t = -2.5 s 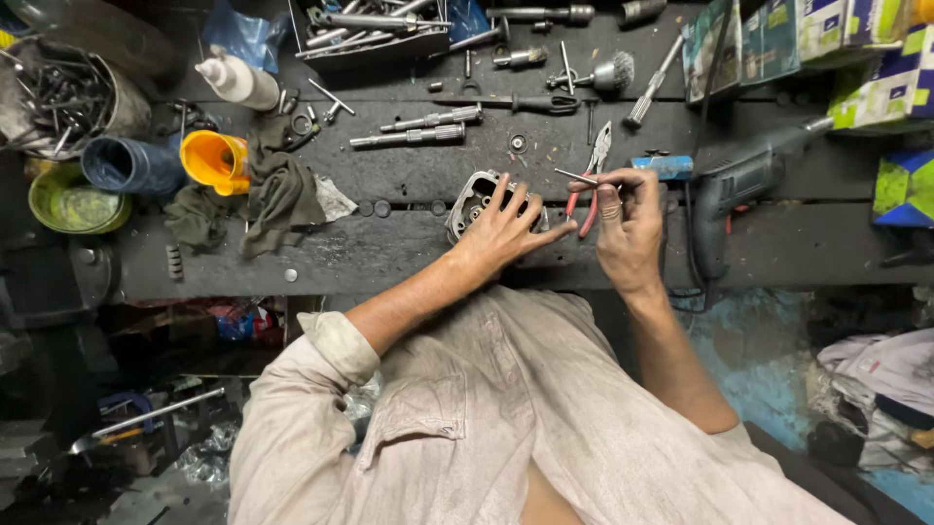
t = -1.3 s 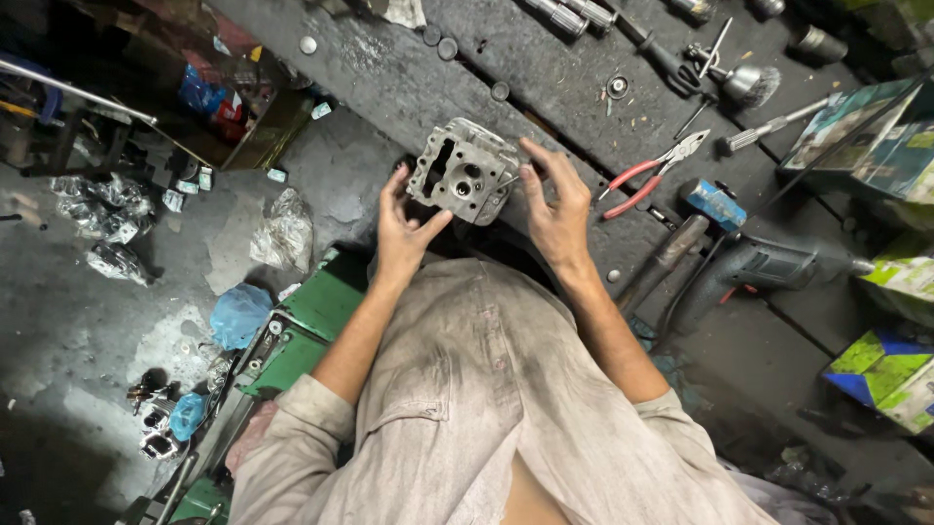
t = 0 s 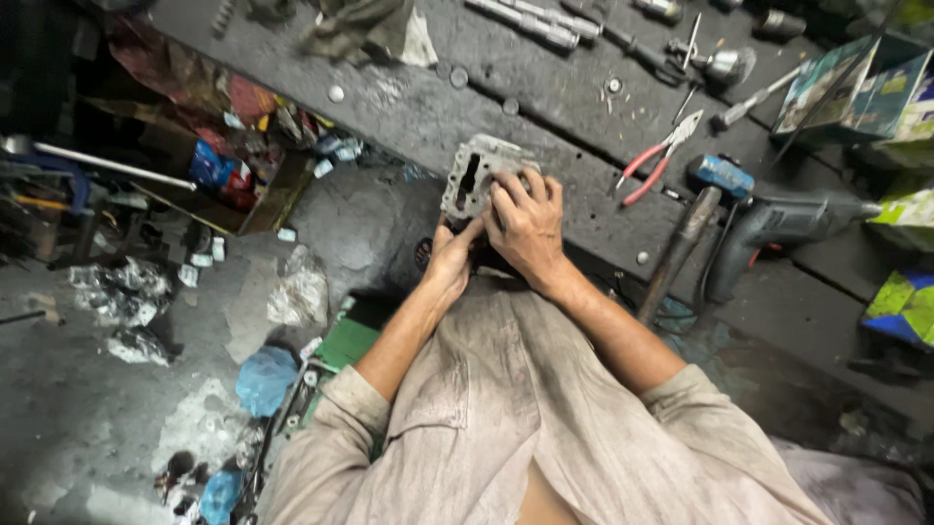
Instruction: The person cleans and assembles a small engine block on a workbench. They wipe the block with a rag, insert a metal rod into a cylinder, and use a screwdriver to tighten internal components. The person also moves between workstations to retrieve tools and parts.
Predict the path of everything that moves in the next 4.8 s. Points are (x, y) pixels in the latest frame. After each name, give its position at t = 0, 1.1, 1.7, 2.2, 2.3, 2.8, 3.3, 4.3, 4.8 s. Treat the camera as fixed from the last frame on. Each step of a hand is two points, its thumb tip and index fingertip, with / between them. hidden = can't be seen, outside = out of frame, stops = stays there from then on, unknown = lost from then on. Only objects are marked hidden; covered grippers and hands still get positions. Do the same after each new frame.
small gray engine cylinder head: (489, 182) (483, 180) (482, 178) (480, 177) (480, 177) (483, 179) (481, 182) (485, 87) (489, 42)
left hand: (484, 217)/(473, 196) (483, 210)/(470, 190) (483, 207)/(465, 184) (484, 207)/(472, 186) (484, 209)/(468, 188) (483, 213)/(474, 192) (475, 218)/(465, 196) (472, 114)/(451, 61) (459, 57)/(459, 22)
right hand: (487, 205)/(492, 191) (502, 193)/(489, 191) (502, 193)/(488, 187) (497, 198)/(492, 183) (499, 201)/(498, 183) (493, 194)/(513, 185) (485, 208)/(501, 194) (483, 141)/(501, 145) (579, 173)/(572, 198)

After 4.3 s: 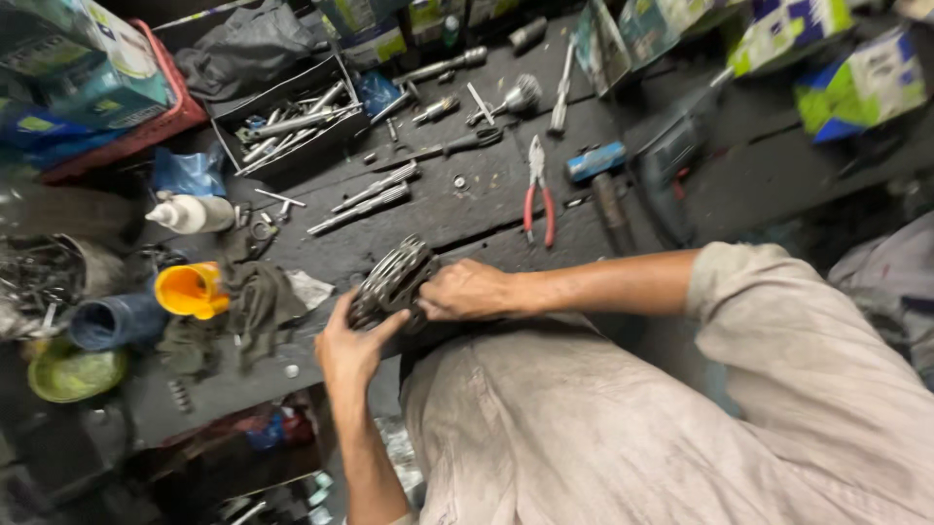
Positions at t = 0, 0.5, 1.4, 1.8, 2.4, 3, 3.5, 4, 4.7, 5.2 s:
small gray engine cylinder head: (394, 283) (368, 255) (369, 261) (369, 261) (369, 261) (369, 261) (369, 261) (380, 250) (434, 266) (422, 266)
thin steel rod tool: hidden (486, 276) (450, 218) (382, 149) (370, 109) hidden hidden hidden hidden hidden
left hand: (403, 314)/(357, 291) (360, 286)/(337, 259) (269, 303)/(253, 307) (268, 303)/(252, 312) (264, 298)/(251, 317) (268, 298)/(250, 316) (253, 304)/(230, 310) (408, 295)/(357, 207) (311, 275)/(304, 265) (338, 291)/(328, 280)
right hand: (427, 310)/(440, 297) (509, 269)/(522, 293) (456, 227)/(445, 224) (394, 165)/(390, 156) (377, 100)/(386, 107) (466, 115)/(468, 104) (476, 110)/(477, 102) (455, 221)/(447, 208) (474, 229)/(468, 218) (436, 235)/(438, 202)

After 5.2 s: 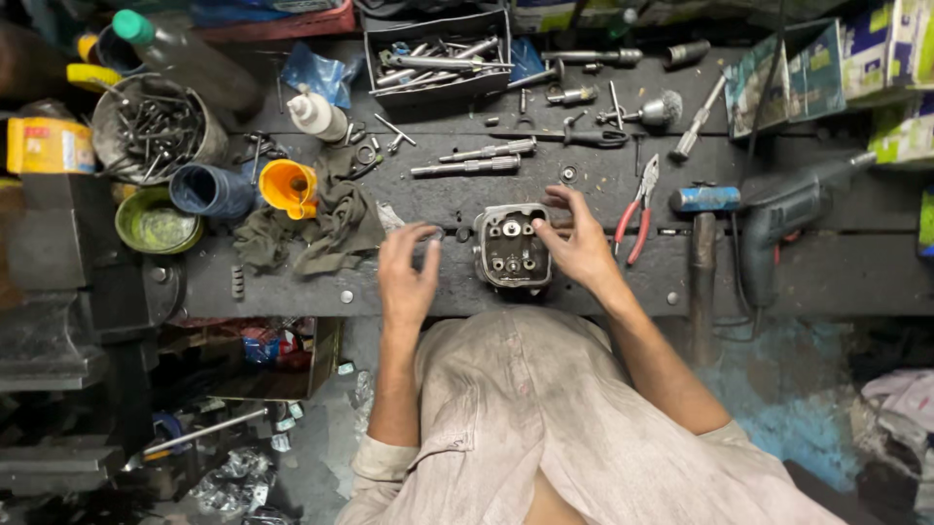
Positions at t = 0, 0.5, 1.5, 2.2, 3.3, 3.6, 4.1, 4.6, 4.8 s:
dark gray rag: (430, 7) (430, 7) (658, 29) outside (484, 370) (440, 273) hidden hidden hidden
left hand: (435, 242)/(429, 229) (380, 236)/(364, 213) (391, 219)/(393, 195) (704, 303)/(711, 276) (499, 365)/(406, 309) (488, 393)/(462, 367) outside outside outside
right hand: (538, 222)/(549, 192) (500, 201)/(499, 183) (927, 155)/(896, 127) outside (481, 278)/(446, 266) (424, 209)/(408, 234) (217, 427)/(203, 423) outside outside

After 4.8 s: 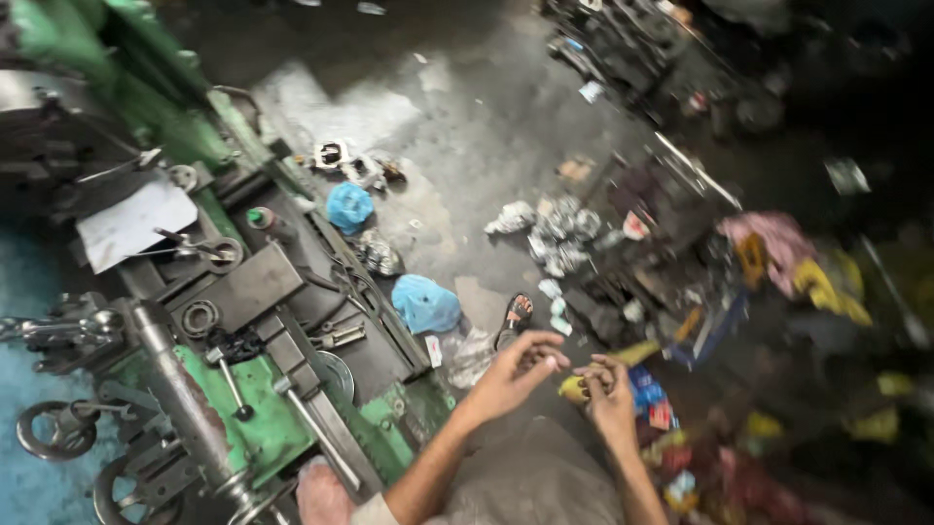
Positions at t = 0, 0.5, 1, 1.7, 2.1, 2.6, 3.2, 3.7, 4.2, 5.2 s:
left hand: (551, 364)/(558, 343) (539, 87)/(538, 76) (455, 99)/(440, 97) outside outside outside outside outside outside outside
right hand: (589, 370)/(594, 354) (602, 90)/(597, 85) outside outside outside outside outside outside outside outside

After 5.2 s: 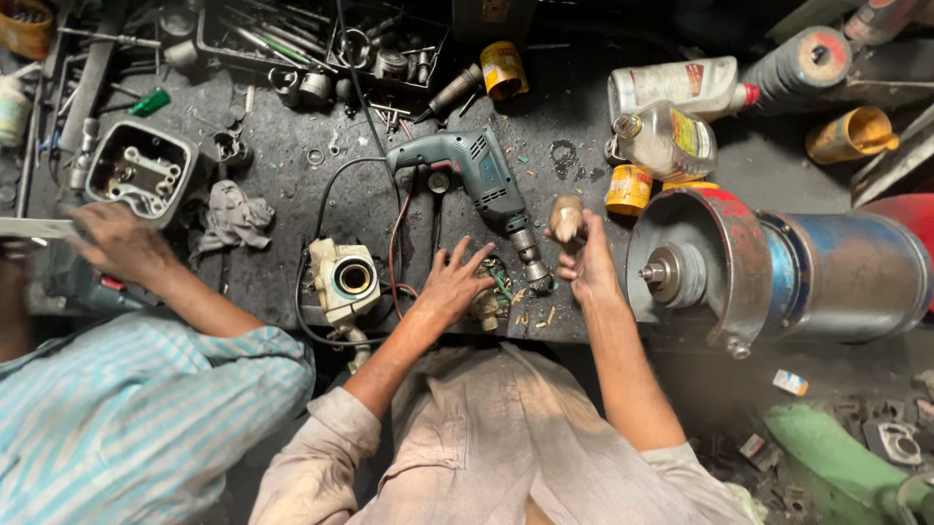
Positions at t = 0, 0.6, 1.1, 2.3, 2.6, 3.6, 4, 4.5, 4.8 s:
thin steel rod tool: hidden (588, 269) hidden hidden hidden hidden hidden (336, 483) outside
small brownish plastic bottle: (568, 223) (572, 203) stops
small pale yellow plastic bottle: (485, 303) (495, 296) (572, 133) (552, 143) stops
left hand: (471, 296)/(497, 281) (474, 294)/(497, 270) (571, 163)/(560, 109) (347, 278)/(340, 270) (361, 339)/(349, 329) (320, 349)/(320, 341) (324, 381)/(324, 357) (317, 502)/(309, 483) outside
right hand: (588, 210)/(560, 220) (580, 273)/(586, 271) (603, 271)/(601, 265) (494, 190)/(498, 178) (268, 108)/(273, 111) (128, 74)/(131, 65) (373, 280)/(364, 291) (381, 459)/(380, 467) outside

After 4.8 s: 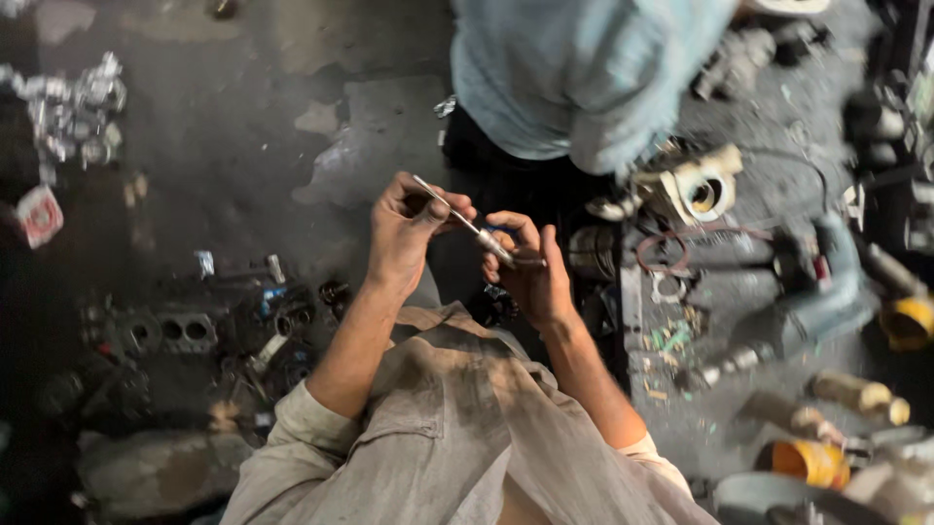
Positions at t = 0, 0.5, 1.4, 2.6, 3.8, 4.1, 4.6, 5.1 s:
thin steel rod tool: (457, 216) (166, 116) outside outside outside outside outside outside
left hand: (444, 202)/(436, 195) (108, 105)/(121, 107) outside outside outside outside outside outside
right hand: (550, 227)/(496, 219) (230, 122)/(222, 111) outside outside outside outside outside outside

